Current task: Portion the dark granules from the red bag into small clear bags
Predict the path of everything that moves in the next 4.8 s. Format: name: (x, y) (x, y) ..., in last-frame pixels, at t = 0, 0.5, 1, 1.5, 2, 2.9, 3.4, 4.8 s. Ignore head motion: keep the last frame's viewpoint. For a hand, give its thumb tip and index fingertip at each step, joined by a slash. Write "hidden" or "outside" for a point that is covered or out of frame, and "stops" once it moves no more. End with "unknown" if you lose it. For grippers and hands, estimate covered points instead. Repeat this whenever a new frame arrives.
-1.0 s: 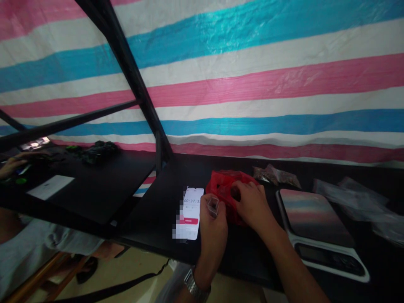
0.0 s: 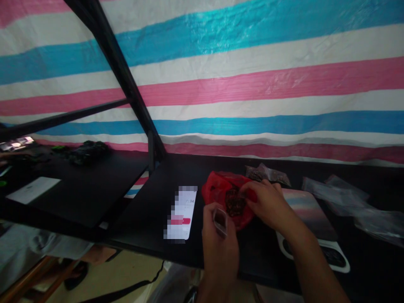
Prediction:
small clear zip bag: (220, 222) (229, 226) (233, 231) (231, 224) (229, 212) (232, 206) (230, 212) (254, 199)
left hand: (229, 213)/(225, 212) (240, 217)/(235, 219) (247, 219)/(241, 221) (244, 216)/(232, 211) (243, 204)/(234, 205) (241, 201)/(235, 200) (240, 205)/(233, 203) (244, 196)/(249, 188)
right hand: (250, 198)/(240, 194) (244, 207)/(234, 204) (240, 206)/(235, 207) (241, 192)/(236, 190) (235, 198)/(230, 196) (242, 198)/(236, 193) (240, 190)/(237, 187) (264, 193)/(259, 192)

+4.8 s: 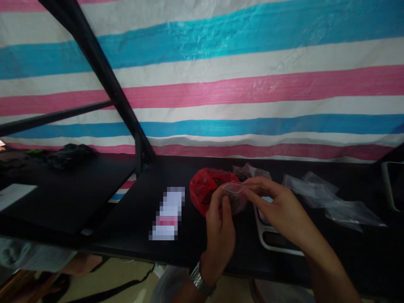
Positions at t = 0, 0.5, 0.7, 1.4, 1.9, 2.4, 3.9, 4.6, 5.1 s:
small clear zip bag: (234, 197) (233, 199) (223, 200) (207, 209) (211, 203) (218, 202) (207, 200) (282, 203) (282, 201)
small metal scoop: hidden hidden hidden (220, 196) (226, 192) (225, 186) hidden (219, 183) (219, 183)
left hand: (225, 195)/(231, 187) (221, 194)/(227, 185) (232, 202)/(224, 190) (219, 207)/(213, 197) (219, 202)/(215, 196) (225, 201)/(220, 195) (216, 197)/(208, 189) (245, 216)/(243, 206) (266, 242)/(272, 233)
right hand: (242, 191)/(239, 190) (238, 190)/(233, 193) (226, 193)/(222, 196) (223, 197)/(219, 196) (225, 192)/(223, 191) (227, 182)/(228, 179) (217, 193)/(216, 195) (283, 186)/(284, 193) (314, 174)/(304, 178)

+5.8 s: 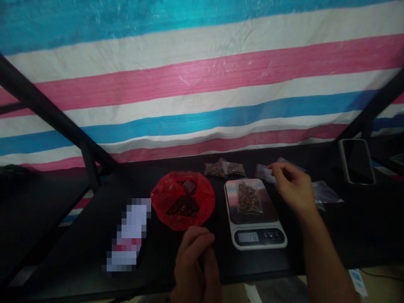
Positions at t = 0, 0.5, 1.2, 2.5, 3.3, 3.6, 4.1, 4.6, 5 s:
small clear zip bag: (249, 199) (249, 199) (238, 200) (196, 210) (196, 217) (194, 216) (191, 213) (186, 206) (245, 203)
left hand: (205, 245)/(216, 241) (199, 244)/(207, 237) (215, 222)/(215, 207) (192, 205)/(197, 201) (191, 204)/(199, 198) (186, 202)/(206, 200) unknown
right hand: (272, 166)/(266, 169) (256, 178)/(251, 176) (242, 181)/(244, 174) (190, 195)/(185, 197) (187, 199)/(182, 205) (188, 197)/(183, 204) (191, 196)/(187, 201) (195, 194)/(198, 195) (251, 185)/(256, 191)

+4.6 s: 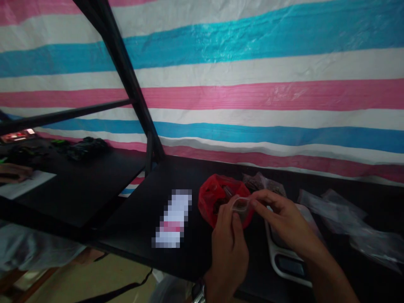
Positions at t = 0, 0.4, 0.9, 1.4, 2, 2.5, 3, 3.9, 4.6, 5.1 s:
small clear zip bag: (241, 209) (301, 226) (304, 224) (304, 224) (305, 224) (283, 222) (238, 215) (205, 210) (202, 211) (206, 212)
small metal scoop: (228, 192) (228, 192) (228, 192) (228, 192) (228, 192) (228, 192) (228, 192) (230, 192) (228, 204) (230, 206)
left hand: (235, 212)/(240, 199) (234, 217)/(238, 205) (252, 234)/(262, 224) (247, 229)/(258, 224) (245, 229)/(256, 224) (258, 232)/(254, 214) unknown
right hand: (249, 200)/(247, 202) (306, 208)/(307, 217) (337, 203)/(327, 202) (328, 201)/(317, 200) (302, 202)/(294, 202) (285, 207)/(280, 211) (236, 197)/(231, 200) (231, 192)/(229, 186) (230, 207)/(228, 204) (235, 204)/(233, 209)

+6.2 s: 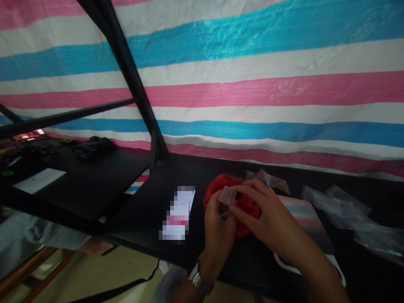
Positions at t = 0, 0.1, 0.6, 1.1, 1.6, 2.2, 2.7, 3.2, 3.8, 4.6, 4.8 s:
small clear zip bag: (225, 203) (226, 201) (209, 210) (216, 210) (245, 223) (305, 220) (319, 217) (319, 217) (319, 217) (258, 223) (243, 219)
left hand: (235, 202)/(228, 192) (234, 201)/(228, 193) (218, 199)/(213, 196) (223, 202)/(218, 196) (255, 219)/(242, 210) (264, 228)/(261, 214) (217, 199)/(214, 191) unknown
right hand: (232, 205)/(227, 192) (233, 200)/(230, 190) (238, 212)/(233, 195) (262, 182)/(250, 183) (248, 228)/(238, 203) (305, 203)/(303, 205) (312, 194)/(305, 191) (264, 204)/(252, 200) (320, 202)/(313, 204) (258, 200)/(255, 204) (240, 197)/(233, 195)

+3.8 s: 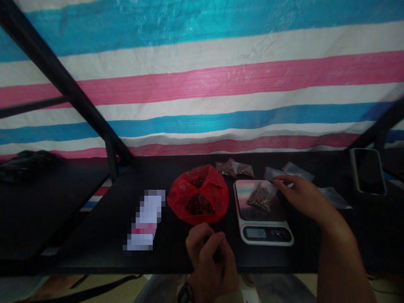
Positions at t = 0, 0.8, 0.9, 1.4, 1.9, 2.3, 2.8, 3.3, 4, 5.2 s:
small clear zip bag: (262, 196) (217, 213) (205, 212) (207, 215) (219, 208) (261, 201) (260, 198) (260, 198) (260, 198) (214, 202)
left hand: (215, 237)/(225, 237) (208, 209)/(212, 202) (201, 207)/(216, 213) (204, 205)/(219, 208) (209, 213)/(214, 196) (221, 215)/(226, 200) (219, 222)/(227, 213) (216, 223)/(226, 216) (216, 222)/(224, 216) (201, 197)/(210, 197)
right hand: (275, 180)/(271, 183) (216, 191)/(215, 195) (202, 191)/(197, 190) (200, 194)/(196, 196) (221, 195)/(222, 192) (267, 187)/(268, 192) (285, 174)/(279, 177) (279, 174)/(275, 180) (271, 177)/(268, 183) (221, 192)/(219, 181)

